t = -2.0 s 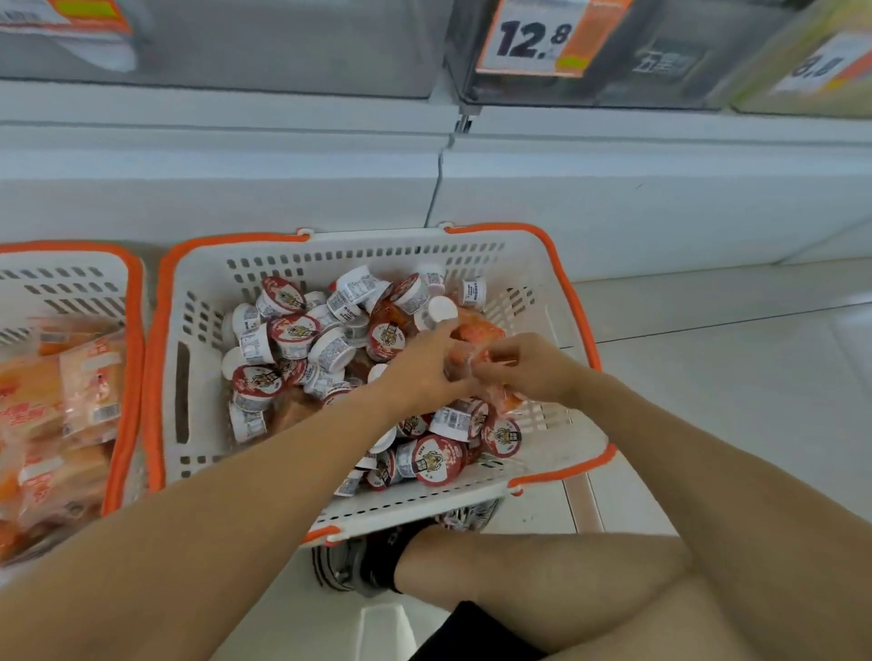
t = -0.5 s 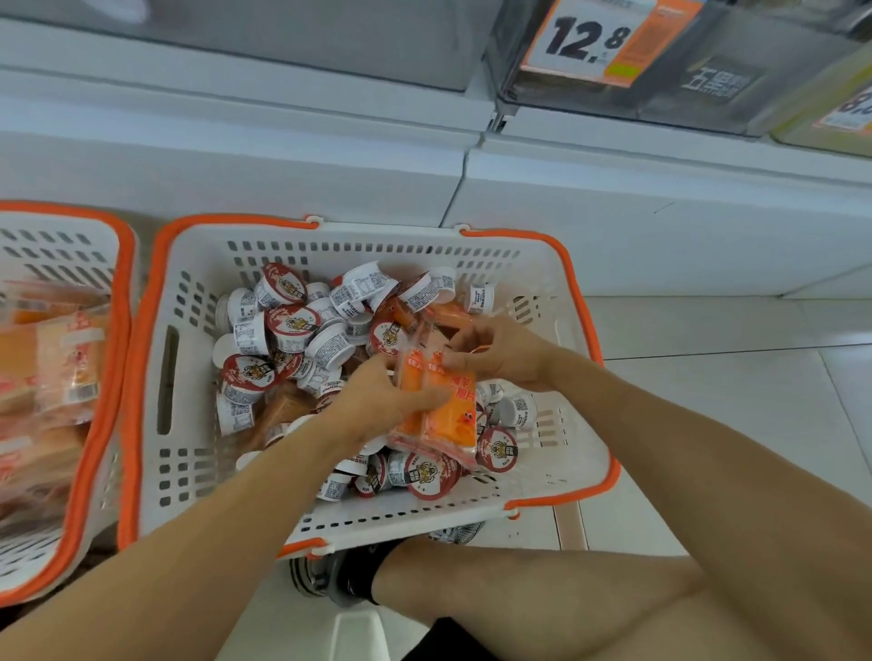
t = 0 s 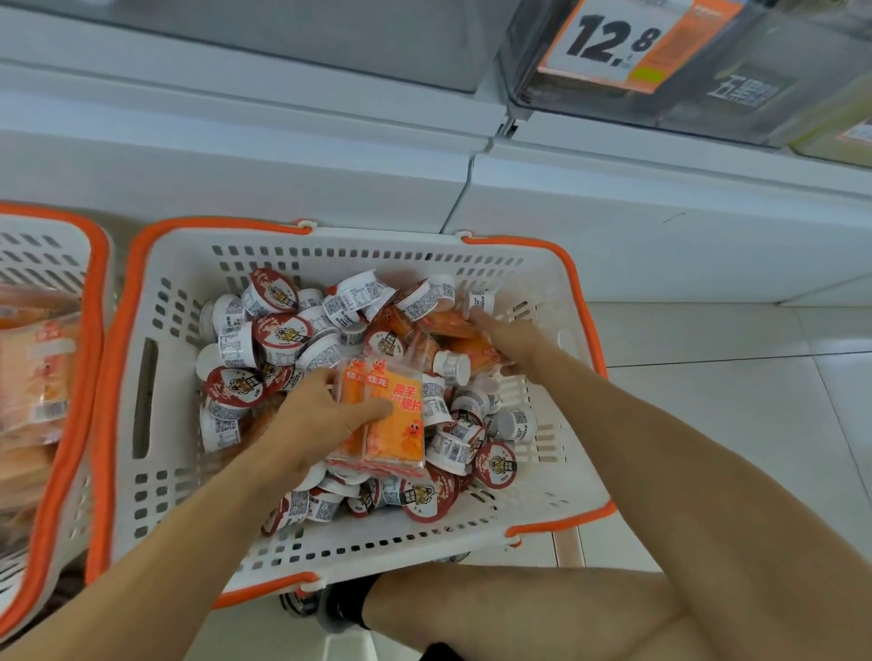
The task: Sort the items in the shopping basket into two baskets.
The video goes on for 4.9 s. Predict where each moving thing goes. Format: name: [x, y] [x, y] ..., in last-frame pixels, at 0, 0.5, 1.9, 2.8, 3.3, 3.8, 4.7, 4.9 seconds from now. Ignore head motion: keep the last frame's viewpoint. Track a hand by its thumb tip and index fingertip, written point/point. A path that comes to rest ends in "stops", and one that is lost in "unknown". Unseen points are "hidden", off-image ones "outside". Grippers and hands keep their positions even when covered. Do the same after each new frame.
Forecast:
orange snack packet: [396, 420] [397, 421] outside outside outside hidden hidden hidden
orange snack packet: [353, 393] [355, 389] outside outside stops
orange snack packet: [477, 352] [484, 355] [48, 347] stops
orange snack packet: hidden hidden hidden hidden [384, 308] [401, 324] [413, 340] [389, 341]
orange snack packet: hidden hidden hidden hidden [442, 356] [438, 348] [481, 360] [472, 343]
left hand: [394, 401]/[363, 377] [392, 404]/[361, 378] outside [284, 420]/[263, 359] [373, 348]/[371, 314] [402, 328]/[401, 288] [405, 356]/[406, 336] [407, 362]/[397, 332]
right hand: [470, 305]/[482, 344] [454, 323]/[462, 343] outside [337, 353]/[362, 270] [477, 345]/[498, 312] [445, 383]/[437, 319] [471, 325]/[479, 328] [470, 312]/[474, 316]

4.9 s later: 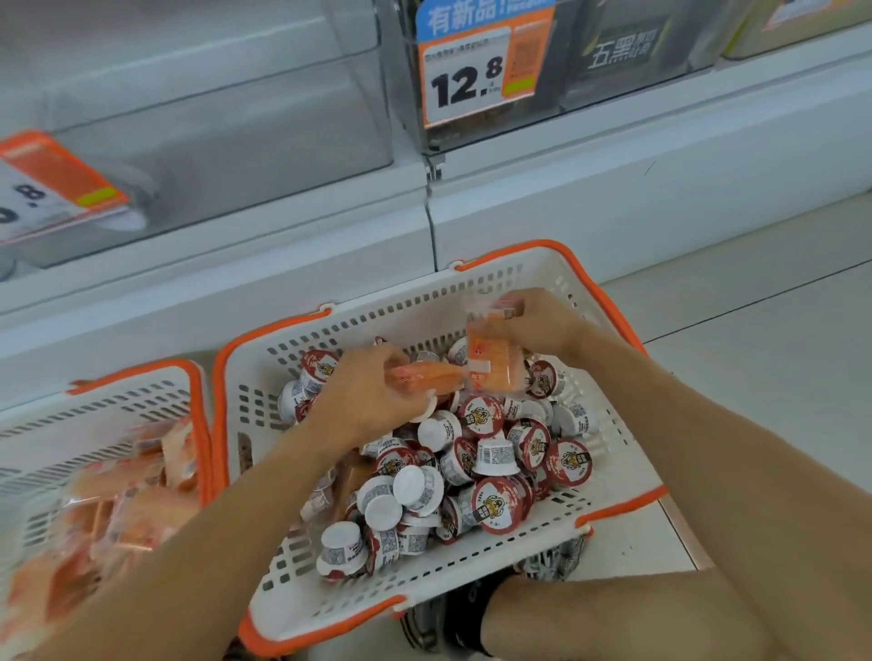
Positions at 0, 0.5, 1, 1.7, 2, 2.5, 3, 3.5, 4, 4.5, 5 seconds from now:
orange snack packet: [425, 377] [56, 424] [139, 470] stops
orange snack packet: [495, 354] [173, 439] [152, 512] stops
orange snack packet: hidden hidden hidden hidden hidden [340, 474] [343, 478] [314, 460] [347, 460] [331, 479] [202, 462]
orange snack packet: hidden hidden hidden hidden hidden hidden hidden [404, 420] [404, 420] [414, 411] [297, 402]
left hand: [429, 390]/[416, 367] [20, 423]/outside [237, 484]/[235, 468] [352, 480]/[349, 465] [357, 469]/[348, 465] [340, 474]/[334, 474] [346, 471]/[348, 456] [310, 439]/[303, 434] [340, 386]/[341, 399] [331, 413]/[334, 428] [172, 398]/[188, 403]
right hand: [472, 329]/[480, 330] [109, 444]/[158, 416] [366, 439]/[373, 404] [418, 481]/[381, 386] [408, 432]/[405, 367] [399, 431]/[390, 386] [410, 451]/[393, 381] [460, 407]/[449, 344] [401, 402]/[401, 377] [395, 399]/[396, 397] [294, 363]/[298, 367]

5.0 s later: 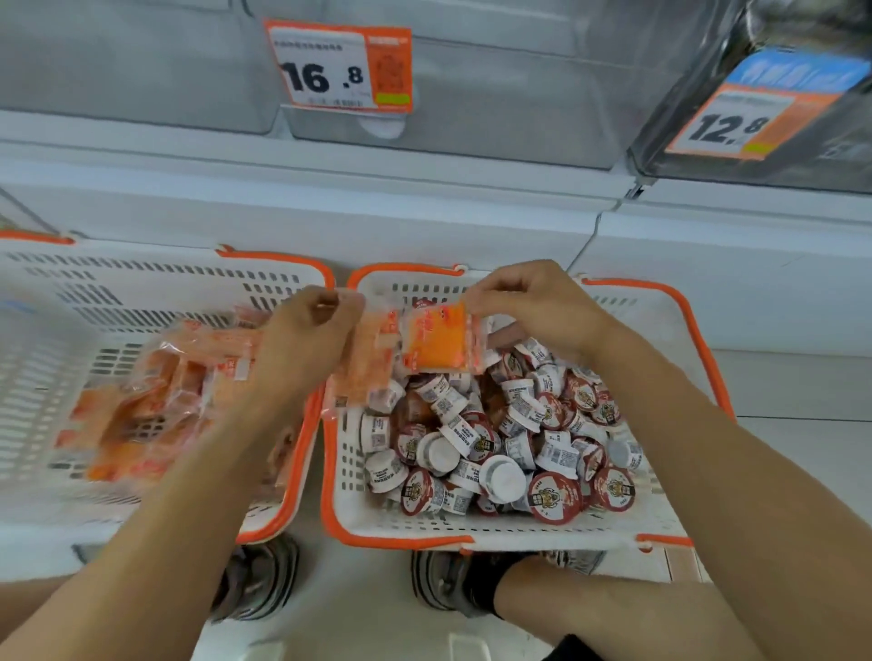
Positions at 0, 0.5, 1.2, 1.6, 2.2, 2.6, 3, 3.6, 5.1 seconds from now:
orange snack packet: [365, 354] [135, 370] hidden hidden hidden hidden hidden hidden hidden
orange snack packet: [440, 338] [249, 452] stops
orange snack packet: hidden hidden hidden hidden [500, 419] [493, 421] [505, 423] [473, 392] [269, 282]
orange snack packet: hidden hidden hidden hidden hidden hidden hidden [507, 428] [309, 295]
left hand: [355, 290]/[356, 301] [274, 343]/[275, 331] [473, 449]/[467, 398] [514, 442]/[506, 407] [513, 421]/[495, 409] [527, 437]/[507, 405] [521, 439]/[505, 417] [496, 399]/[495, 382] [255, 280]/[241, 255]
right hand: [467, 303]/[463, 307] [404, 348]/[402, 341] [531, 459]/[513, 421] [537, 412]/[530, 365] [570, 389]/[559, 356] [543, 459]/[529, 419] [564, 466]/[557, 435] [533, 437]/[528, 423] [259, 282]/[267, 268]

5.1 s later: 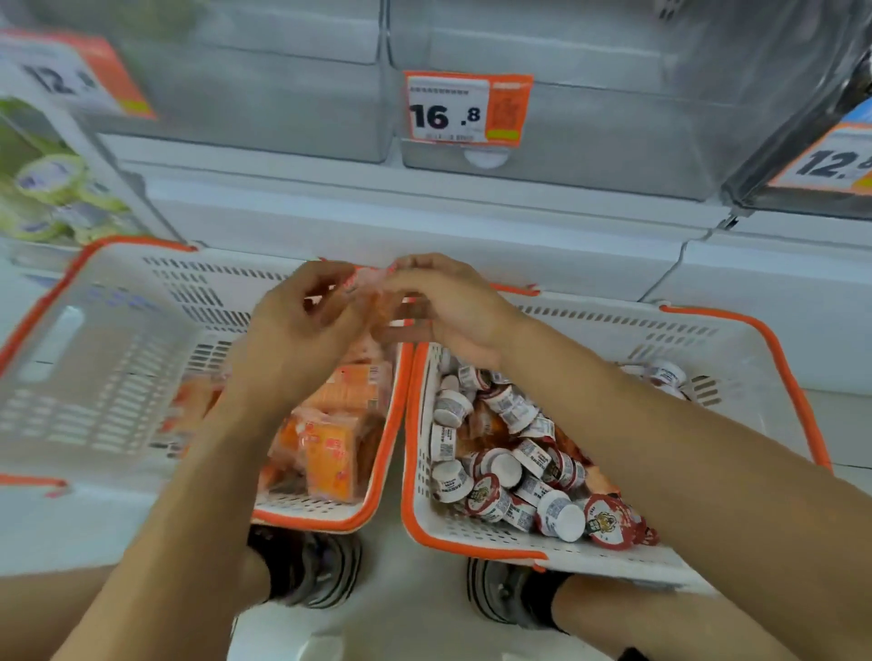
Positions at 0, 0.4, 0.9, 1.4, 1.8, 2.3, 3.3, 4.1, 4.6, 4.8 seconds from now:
orange snack packet: [357, 293] [239, 408] [239, 408] hidden hidden hidden hidden hidden hidden hidden
orange snack packet: [384, 307] [196, 413] [196, 413] hidden hidden hidden hidden hidden hidden hidden
orange snack packet: [603, 479] [603, 479] [603, 479] [601, 476] [597, 409] [470, 426] [420, 391] [412, 387] [292, 332] [256, 340]
orange snack packet: hidden hidden hidden hidden hidden [493, 426] [493, 426] [484, 406] [323, 354] [310, 363]
left hand: [376, 292]/[361, 270] [416, 350]/[416, 339] [561, 451]/[559, 422] [581, 448]/[571, 435] [607, 408]/[588, 398] [502, 387]/[481, 411] [445, 349]/[417, 381] [434, 348]/[407, 380] [301, 316]/[276, 305] [357, 314]/[348, 306]
right hand: [375, 294]/[381, 282] [530, 407]/[534, 398] [595, 483]/[578, 442] [599, 473]/[603, 464] [611, 401]/[618, 392] [559, 405]/[563, 375] [548, 395]/[551, 368] [482, 396]/[494, 387] [378, 321]/[387, 307] [484, 366]/[492, 361]

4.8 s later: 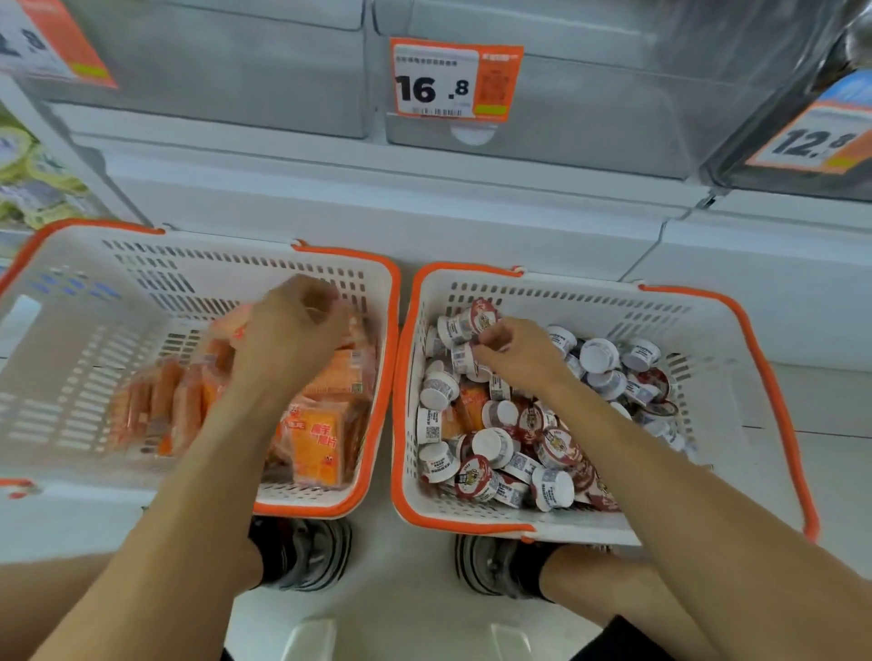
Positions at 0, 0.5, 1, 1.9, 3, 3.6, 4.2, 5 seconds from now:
orange snack packet: [298, 351] [266, 374] stops
orange snack packet: hidden hidden hidden [455, 425] [455, 425] [453, 428] [468, 405] [261, 354]
orange snack packet: [470, 406] [470, 406] [470, 406] [470, 406] [470, 406] [470, 406] [464, 417] [347, 319]
left hand: [348, 298]/[337, 290] [468, 421]/[458, 388] [461, 424]/[453, 370] [443, 447]/[445, 428] [473, 408]/[466, 372] [454, 430]/[444, 411] [459, 403]/[462, 383] [285, 306]/[268, 276]
right hand: [474, 349]/[482, 344] [470, 379]/[468, 350] [567, 360]/[566, 333] [571, 367]/[557, 330] [502, 410]/[491, 385] [545, 365]/[543, 330] [472, 410]/[446, 383] [408, 276]/[414, 270]

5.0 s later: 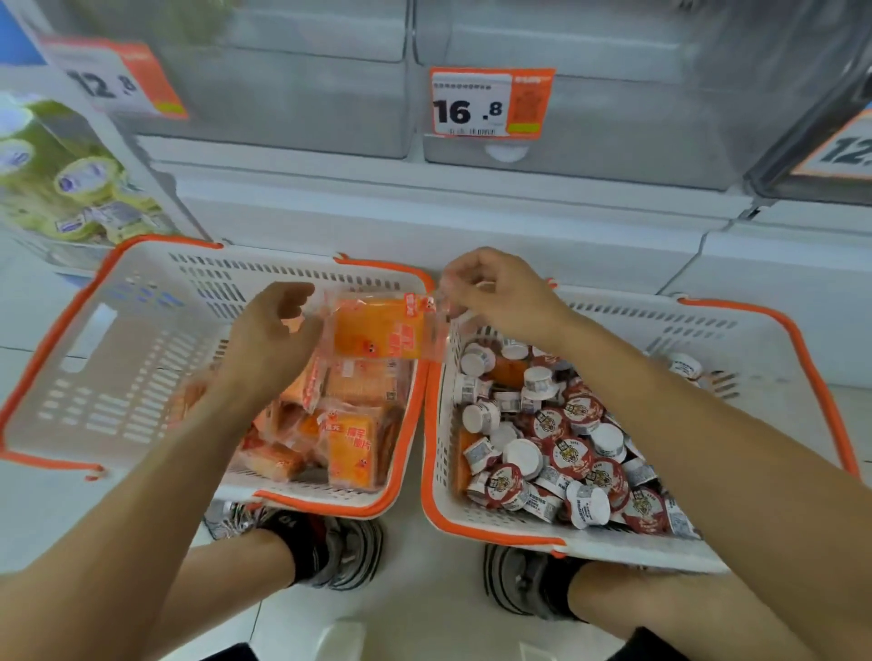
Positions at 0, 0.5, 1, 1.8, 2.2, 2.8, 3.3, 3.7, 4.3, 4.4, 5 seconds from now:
orange snack packet: [381, 327] [373, 310] stops
orange snack packet: [466, 457] [466, 457] [466, 457] [481, 423] [459, 379] [465, 380] [469, 383] [468, 390] [318, 312] [312, 312] [278, 314]
orange snack packet: [508, 372] [508, 372] [508, 372] [508, 372] [508, 372] [508, 372] [511, 364] [504, 359] [375, 336] [383, 362] [383, 362]
left hand: [325, 312]/[311, 285] [503, 412]/[497, 404] [480, 451]/[480, 431] [487, 411]/[487, 386] [461, 370]/[457, 344] [447, 352]/[439, 342] [448, 347]/[439, 343] [448, 350]/[439, 340] [324, 280]/[285, 261] [329, 282]/[306, 262] [535, 400]/[522, 378]
right hand: [440, 285]/[446, 280] [484, 475]/[476, 432] [557, 466]/[556, 454] [559, 392]/[554, 372] [514, 375]/[493, 337] [528, 381]/[540, 344] [518, 383]/[522, 385] [497, 360]/[496, 350] [401, 308]/[417, 307] [452, 320]/[457, 315] [549, 455]/[537, 416]

